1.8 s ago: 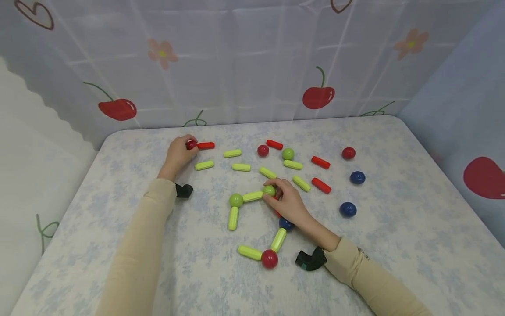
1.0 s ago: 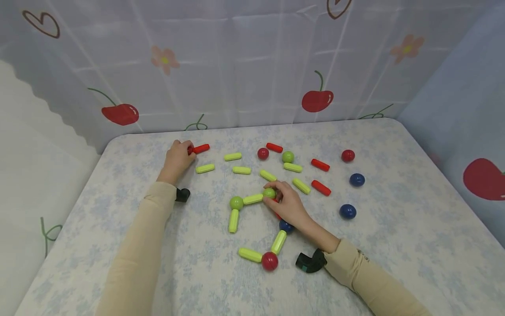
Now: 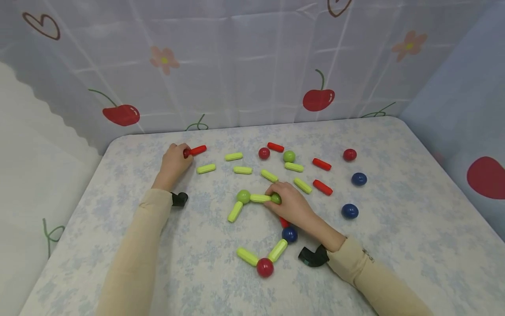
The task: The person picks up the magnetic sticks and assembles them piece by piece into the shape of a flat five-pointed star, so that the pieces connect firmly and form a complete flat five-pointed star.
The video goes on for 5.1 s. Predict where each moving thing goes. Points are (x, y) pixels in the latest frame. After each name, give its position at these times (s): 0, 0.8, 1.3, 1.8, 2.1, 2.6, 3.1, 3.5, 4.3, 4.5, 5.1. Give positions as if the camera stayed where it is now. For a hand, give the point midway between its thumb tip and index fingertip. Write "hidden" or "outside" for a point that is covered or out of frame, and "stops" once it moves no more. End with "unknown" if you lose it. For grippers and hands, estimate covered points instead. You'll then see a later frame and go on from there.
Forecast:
red magnetic ball: (187, 153) (184, 156) (181, 164) (209, 205) (219, 217) (226, 230) (228, 234) (226, 235) (227, 236) (230, 235) (230, 231)
left hand: (191, 154) (189, 158) (189, 164) (215, 204) (224, 217) (231, 229) (233, 233) (232, 235) (237, 238) (237, 237) (235, 230)
right hand: (267, 202) (268, 203) (273, 209) (249, 210) (249, 209) (251, 210) (251, 211) (251, 210) (251, 213) stops

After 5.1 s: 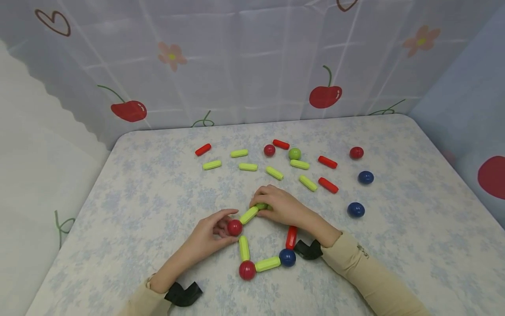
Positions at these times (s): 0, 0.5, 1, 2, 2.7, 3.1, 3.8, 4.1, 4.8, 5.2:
left hand: (240, 226) (244, 245) (248, 254) (238, 232) (234, 225) (234, 213) (257, 206) (259, 205) (257, 208) (245, 234)
right hand: (255, 213) (256, 212) (256, 212) (288, 214) (282, 218) (283, 219) (280, 250) (280, 250) (281, 249) (278, 234)

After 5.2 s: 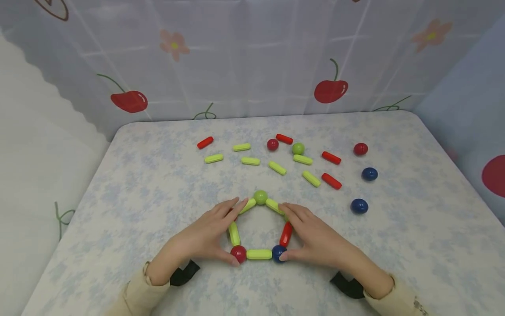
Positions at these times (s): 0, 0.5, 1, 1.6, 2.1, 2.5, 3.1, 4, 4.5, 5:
magnetic stick and ball assembly: (260, 228) (260, 226) (260, 225) (261, 214) (261, 212) (261, 212) (265, 224) stops
lime green magnetic stick: (214, 158) (214, 158) (214, 158) (214, 158) (214, 158) (214, 158) (214, 158) (214, 159) (210, 178) (225, 188)
left hand: (246, 230) (247, 229) (242, 227) (244, 217) (245, 216) (245, 218) (248, 230) (214, 161) (212, 178) (225, 184)
right hand: (280, 230) (278, 232) (283, 231) (283, 218) (283, 215) (283, 217) (287, 229) (286, 208) stops

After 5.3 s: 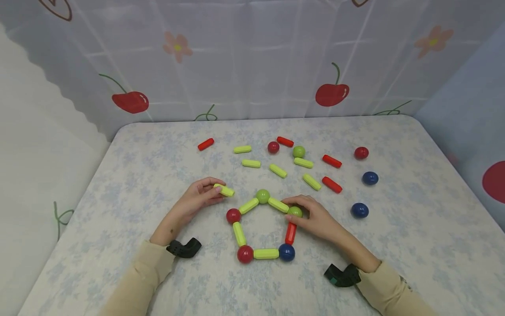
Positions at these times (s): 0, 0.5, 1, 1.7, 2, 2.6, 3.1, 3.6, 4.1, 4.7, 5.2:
lime green magnetic stick: (224, 190) (228, 197) (229, 198) (230, 200) (230, 200) (230, 200) (230, 200) (230, 200) (230, 200) (231, 200) (236, 197)
lime green magnetic stick: (251, 163) (251, 163) (251, 163) (251, 163) (251, 163) (250, 167) (245, 184) (247, 189) (247, 189) (247, 189) (252, 188)
left hand: (226, 188) (232, 192) (235, 192) (235, 164) (247, 159) (247, 169) (243, 186) (245, 187) (229, 201) (234, 205) (240, 204)

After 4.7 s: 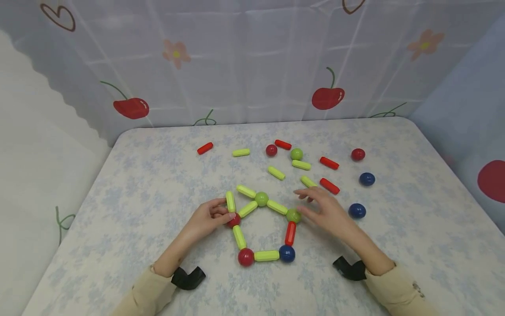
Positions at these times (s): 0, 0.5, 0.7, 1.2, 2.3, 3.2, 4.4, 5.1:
magnetic stick and ball assembly: (264, 228) (266, 228) (268, 227) (266, 223) (260, 215) (260, 215) (267, 213) (267, 214)
red magnetic ball: (233, 220) (236, 216) (238, 212) (242, 203) (240, 194) (239, 195) (239, 217) (240, 225)
lime green magnetic stick: (230, 202) (235, 199) (240, 196) (246, 187) (246, 179) (245, 181) (232, 202) (230, 212)
lime green magnetic stick: (246, 191) (250, 190) (256, 188) (262, 183) (263, 178) (260, 179) (241, 188) (236, 195)
blue magnetic ball: (357, 211) (357, 210) (342, 206) (261, 166) (253, 165) (251, 168) (224, 188) (223, 196)
left hand: (234, 207) (239, 206) (242, 203) (245, 194) (244, 187) (245, 186) (231, 191) (242, 197)
right hand: (299, 201) (352, 211) (336, 205) (261, 165) (256, 165) (265, 184) (290, 200) (316, 178)

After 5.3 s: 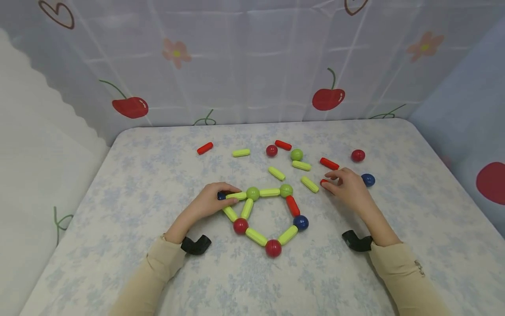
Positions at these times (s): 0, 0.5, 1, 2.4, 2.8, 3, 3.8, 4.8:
red magnetic stick: (327, 183) (326, 180) (285, 170) (260, 179) stops
red magnetic stick: (330, 163) (330, 163) (330, 163) (330, 163) (330, 163) (330, 163) (330, 163) (286, 171)
right hand: (326, 182) (327, 180) (287, 165) (282, 180) (279, 188) (279, 191) (277, 182) (292, 175)

